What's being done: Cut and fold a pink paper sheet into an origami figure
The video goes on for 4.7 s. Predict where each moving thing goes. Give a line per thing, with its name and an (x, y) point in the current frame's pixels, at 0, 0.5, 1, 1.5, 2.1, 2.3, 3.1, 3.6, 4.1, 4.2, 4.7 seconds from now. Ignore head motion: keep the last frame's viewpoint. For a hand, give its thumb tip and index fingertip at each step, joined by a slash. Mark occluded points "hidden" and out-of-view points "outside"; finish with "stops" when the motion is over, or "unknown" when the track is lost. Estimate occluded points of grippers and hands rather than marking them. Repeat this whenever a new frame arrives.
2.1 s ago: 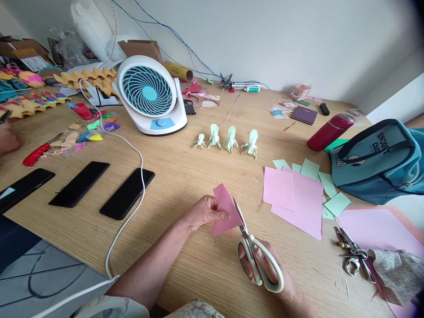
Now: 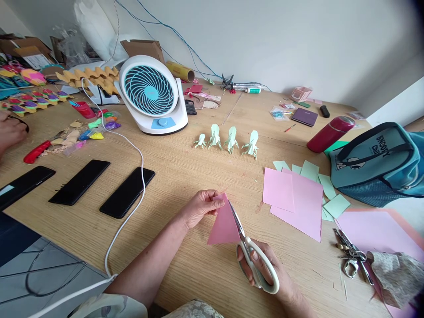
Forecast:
white-handled scissors: (250, 249) (249, 250) (249, 248) (251, 250) (251, 249) (250, 249) (254, 243) (261, 222) (258, 225) (255, 223) (258, 219)
folded pink paper triangle: (225, 223) (228, 231) (226, 232) (230, 236) (228, 236) (228, 237) (228, 238) (229, 223) (227, 226) stops
narrow pink paper strip: hidden hidden hidden hidden hidden hidden hidden (242, 216) (246, 217) (247, 218) (288, 202)
left hand: (227, 203)/(217, 207) (229, 208)/(216, 212) (228, 208)/(213, 212) (232, 213)/(219, 217) (231, 213)/(217, 216) (230, 213)/(216, 216) (232, 215)/(217, 217) (226, 202)/(217, 206) (230, 205)/(226, 206) (232, 208)/(228, 208) (232, 206)/(228, 204)
right hand: (249, 250)/(240, 264) (247, 252)/(237, 263) (248, 251)/(237, 263) (248, 251)/(244, 270) (248, 250)/(246, 266) (247, 251)/(245, 267) (252, 244)/(250, 264) (259, 232)/(262, 232) (261, 229)/(258, 220) (258, 230)/(255, 222) (300, 216)/(293, 223)

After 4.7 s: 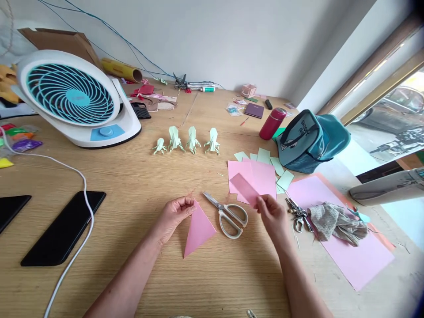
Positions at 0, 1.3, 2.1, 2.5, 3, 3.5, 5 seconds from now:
folded pink paper triangle: (198, 230) (204, 220) (203, 220) (200, 216) (200, 215) (201, 215) (206, 234)
narrow pink paper strip: (246, 189) (284, 181) stops
left hand: (199, 207)/(197, 206) (188, 196)/(189, 203) (189, 198)/(192, 204) (185, 195)/(184, 201) (181, 193)/(181, 199) (182, 194)/(182, 199) (205, 222)/(210, 226)
right hand: (258, 198)/(256, 206) (212, 219)/(215, 225) (211, 225)/(215, 232) (207, 228)/(208, 231) (211, 223)/(207, 228) (209, 226)/(205, 226) (221, 227)/(210, 227)

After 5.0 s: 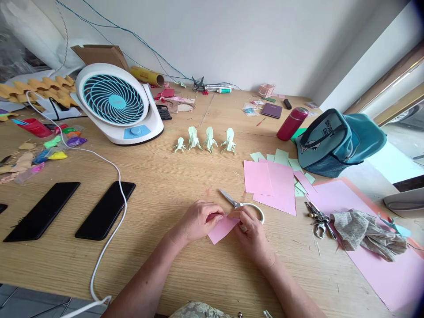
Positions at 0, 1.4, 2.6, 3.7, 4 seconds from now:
white-handled scissors: (242, 207) (257, 207) (299, 216) stops
folded pink paper triangle: (223, 228) (213, 231) (210, 239) (214, 240) (214, 241)
left hand: (222, 216)/(227, 220) (213, 218)/(213, 224) (215, 223)/(221, 227) (220, 258)/(222, 244) (218, 249)/(224, 242)
right hand: (237, 222)/(227, 221) (261, 215)/(263, 212) (228, 242)/(220, 234) (227, 246)/(224, 247) (228, 246)/(223, 247)

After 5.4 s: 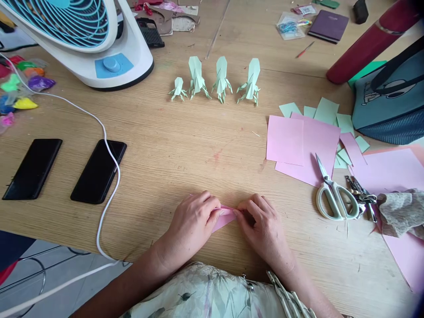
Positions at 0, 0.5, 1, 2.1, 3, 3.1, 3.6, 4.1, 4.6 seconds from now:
folded pink paper triangle: (224, 217) (224, 217) (224, 217) (231, 223) (221, 211) (221, 210) (224, 213) stops
left hand: (218, 209)/(218, 215) (219, 207)/(220, 209) (222, 212)/(220, 209) (230, 221)/(226, 228) (239, 213)/(243, 219) (240, 213)/(244, 219) (241, 214)/(251, 219) (240, 214)/(246, 218) (241, 214)/(244, 219)
right hand: (237, 209)/(239, 216) (237, 209)/(239, 215) (237, 209)/(238, 215) (244, 218)/(243, 217) stops

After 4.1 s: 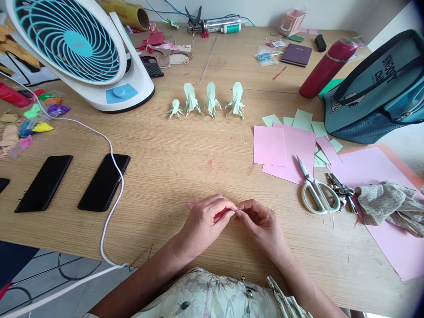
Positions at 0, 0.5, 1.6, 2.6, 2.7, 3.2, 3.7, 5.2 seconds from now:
folded pink paper triangle: (219, 213) (219, 213) (213, 211) (213, 212) (213, 212) (214, 212) (228, 212) (229, 214)
left hand: (231, 211)/(237, 214) (232, 211)/(235, 215) (232, 208)/(233, 214) (231, 207)/(231, 215) (230, 207)/(232, 215) (231, 208)/(232, 215) (222, 210)/(223, 217) (220, 209)/(222, 218)

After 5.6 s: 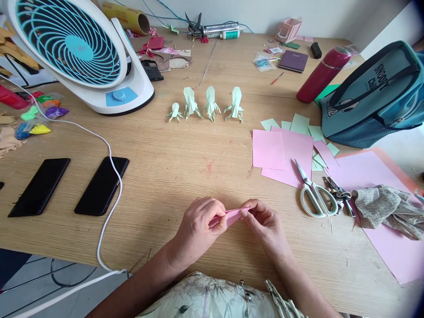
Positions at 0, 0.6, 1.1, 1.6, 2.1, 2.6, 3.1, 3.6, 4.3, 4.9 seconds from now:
left hand: (224, 212)/(223, 223) (226, 211)/(224, 221) (225, 209)/(226, 210) (233, 212)/(227, 223) (228, 211)/(226, 221) (225, 211)/(224, 220) (228, 214)/(223, 219) (232, 219)/(225, 217) (228, 213)/(224, 220) (224, 215)/(224, 224)
right hand: (241, 211)/(242, 214) (242, 212)/(243, 216) (243, 210)/(244, 216) (236, 215)/(240, 217) (241, 212)/(239, 219) (248, 207)/(246, 225) (243, 211)/(246, 220) (246, 208)/(249, 218) (246, 210)/(250, 221) (237, 218)/(239, 224)

